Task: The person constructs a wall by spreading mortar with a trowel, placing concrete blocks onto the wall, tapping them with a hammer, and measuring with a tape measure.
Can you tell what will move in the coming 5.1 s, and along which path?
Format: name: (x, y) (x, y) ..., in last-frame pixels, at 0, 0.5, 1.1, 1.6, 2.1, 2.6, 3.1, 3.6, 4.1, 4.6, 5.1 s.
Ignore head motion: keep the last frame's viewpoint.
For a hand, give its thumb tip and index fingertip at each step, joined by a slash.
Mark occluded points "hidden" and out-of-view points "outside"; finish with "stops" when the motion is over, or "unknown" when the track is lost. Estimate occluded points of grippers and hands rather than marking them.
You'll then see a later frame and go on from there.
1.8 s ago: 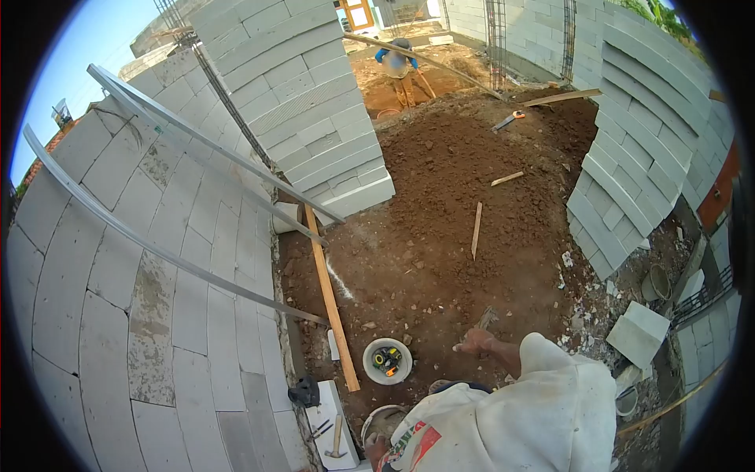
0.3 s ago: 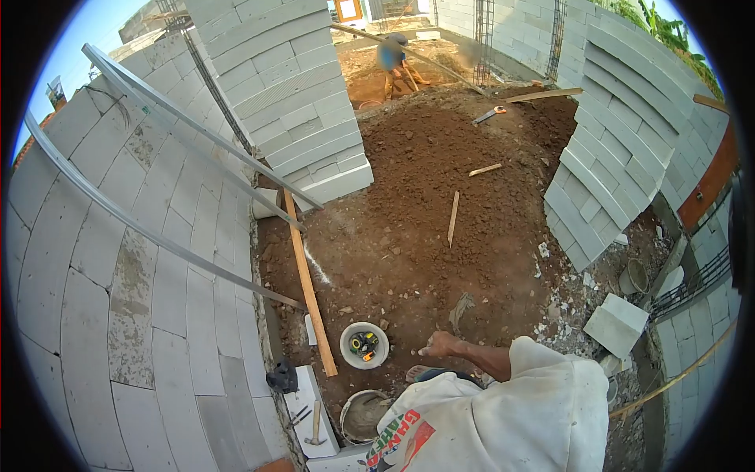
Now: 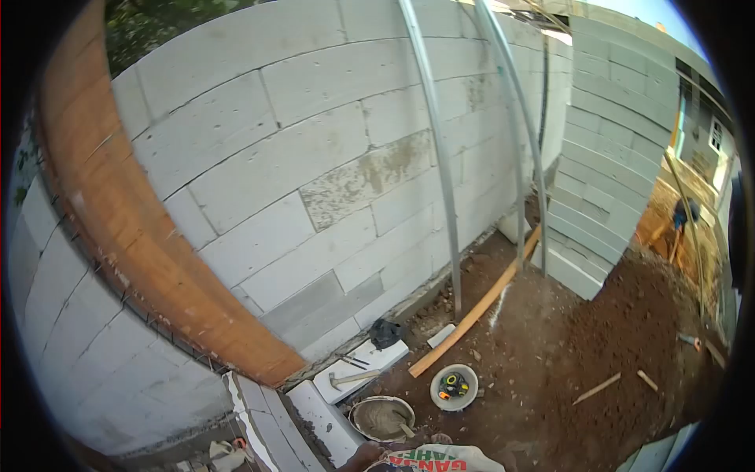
left hand: (384, 452)/(380, 448) outside outside outside (340, 466)/(353, 469) (338, 460)/(346, 458) (341, 461)/(358, 461) (349, 464)/(354, 458) (357, 464)/(363, 458) (373, 467)/(364, 461) outside
right hand: (486, 431)/(490, 434) (366, 410)/(371, 407) (346, 462)/(348, 457) (339, 419)/(346, 416) (313, 396)/(316, 391) (299, 387)/(302, 378) (298, 389)/(302, 378) (302, 385)/(306, 381) (300, 390)/(306, 387) (297, 394)/(300, 389) (283, 403)/(288, 399)

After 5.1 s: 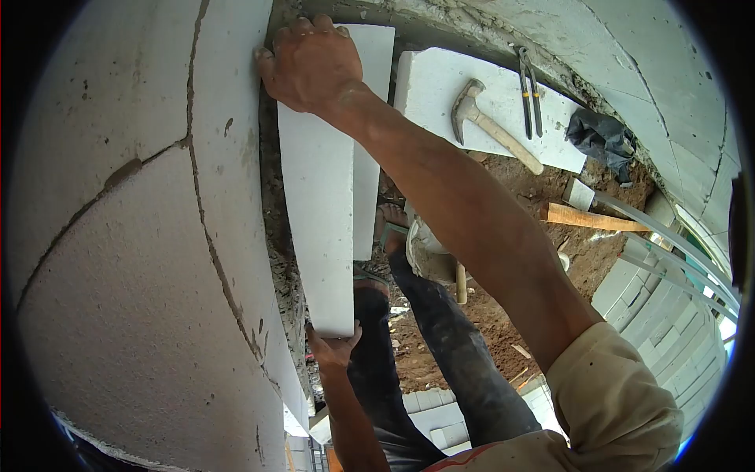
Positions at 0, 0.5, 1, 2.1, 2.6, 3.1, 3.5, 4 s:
white concrete block: (321, 195) (330, 172) (342, 218) hidden hidden hidden hidden hidden
left hand: (311, 322)/(328, 311) (357, 282)/(290, 276) (391, 366)/(307, 348) unknown
right hand: (272, 61)/(298, 46) (330, 189)/(335, 139) (388, 211)/(360, 217) unknown

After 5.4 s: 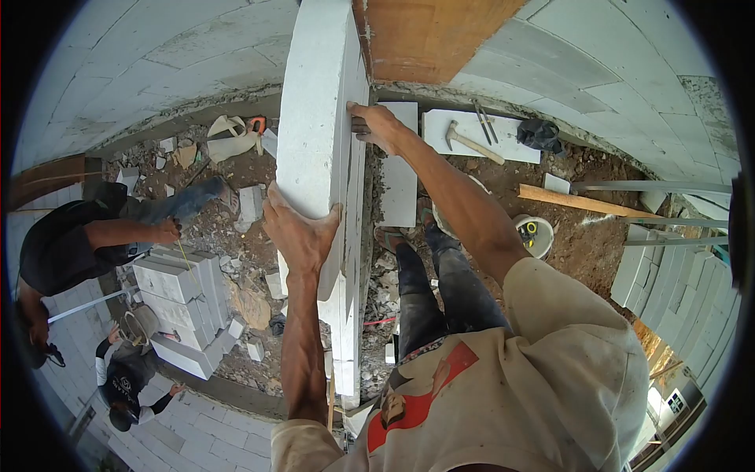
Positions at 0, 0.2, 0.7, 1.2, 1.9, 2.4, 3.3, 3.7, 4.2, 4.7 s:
white concrete block: (319, 124) (321, 122) (334, 117) (305, 178) (308, 179) (293, 200) (298, 194) (303, 171) (306, 159) (305, 151)
claw hammer with wooden handle: (472, 143) (472, 143) (472, 143) (463, 140) (461, 218) (356, 297) (353, 274) (344, 256) (326, 124) (324, 34)
left hand: (331, 209)/(273, 187) (332, 207)/(271, 187) (325, 217)/(276, 195) (287, 243)/(252, 241) (285, 266)/(284, 262) (278, 275)/(291, 259) (285, 272)/(298, 258) (294, 254)/(289, 233) (307, 204)/(301, 185) (311, 178)/(306, 149)
right hand: (349, 105)/(344, 117) (349, 105)/(346, 115) (450, 188)/(454, 194) (470, 150)/(473, 138) (465, 231)/(469, 233) (383, 317)/(381, 291) (375, 288)/(384, 265) (370, 272)/(385, 246) (346, 149)/(368, 127) (351, 65)/(339, 28)

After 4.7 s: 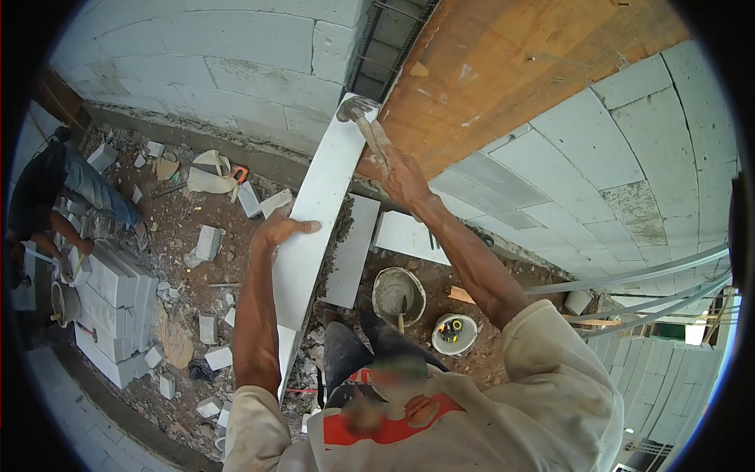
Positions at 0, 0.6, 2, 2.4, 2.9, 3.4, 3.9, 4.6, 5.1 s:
white concrete block: (319, 206) (335, 208) (324, 211) (322, 209) (325, 204) (322, 212) (282, 335) stops
claw hammer with wooden handle: (369, 135) (318, 91) (375, 156) (365, 203) (355, 245) (386, 252) (410, 318) (426, 360) (420, 351)
left hand: (318, 227)/(312, 206) (314, 227)/(307, 203) (316, 225)/(312, 204) (297, 262)/(289, 250) (277, 293)/(274, 284) (278, 302)/(269, 303) (351, 414)/(329, 406) (397, 421)/(368, 420) (392, 425)/(375, 426)
right hand: (376, 161)/(377, 134) (327, 106)/(314, 88) (380, 183)/(381, 159) (367, 251)/(369, 218) (361, 290)/(357, 278) (377, 306)/(378, 289) (437, 345)/(442, 344) (438, 372)/(439, 359) (391, 321)/(402, 318)

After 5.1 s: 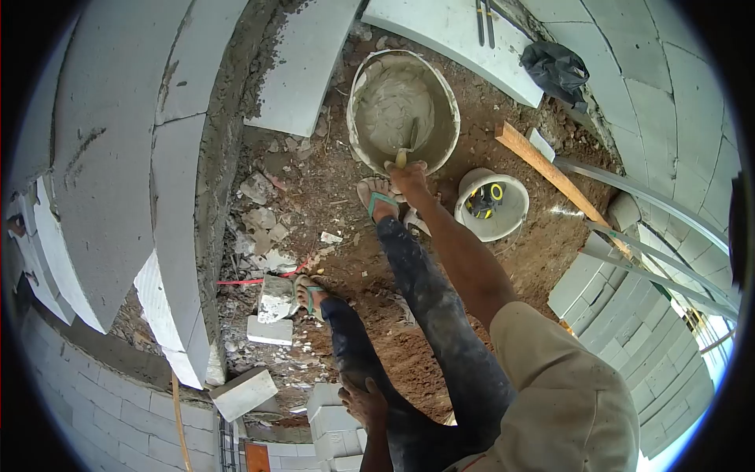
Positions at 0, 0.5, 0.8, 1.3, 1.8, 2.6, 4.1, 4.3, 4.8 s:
mortar trowel: (409, 142) (427, 143) (403, 109) (316, 249) (175, 271) (256, 336) (160, 319) (195, 340) (208, 364)
left hand: (370, 381)/(340, 377) (363, 392)/(334, 388) (363, 385)/(342, 383) (339, 397)/(328, 396) (343, 401)/(336, 399) (342, 396)/(333, 395) (341, 399)/(333, 396) (338, 402)/(330, 399) (333, 407)/(326, 403)
right hand: (385, 165)/(407, 163) (440, 181)/(439, 174) (408, 140)/(417, 130) (342, 278)/(347, 274) (220, 285)/(213, 274) (299, 341)/(290, 325) (205, 331)/(203, 324) (230, 335)/(223, 329) (239, 360)/(230, 355)

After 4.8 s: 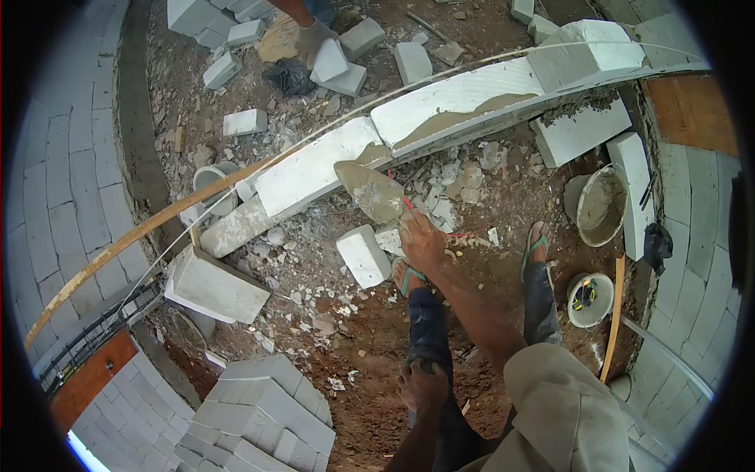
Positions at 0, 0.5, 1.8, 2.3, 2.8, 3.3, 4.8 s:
mortar trowel: (374, 195) (322, 191) (589, 205) (571, 220) (310, 183) (359, 123) (598, 195)
left hand: (436, 366)/(416, 361) (434, 367)/(415, 362) (480, 353)/(462, 348) (472, 352)/(451, 348) (443, 361)/(420, 361) (435, 364)/(415, 365) (487, 347)/(468, 345)
right hand: (402, 232)/(405, 216) (354, 228)/(348, 203) (590, 221)/(589, 223) (569, 249)/(569, 256) (366, 210)/(359, 188) (407, 151)/(401, 132) (594, 213)/(594, 211)

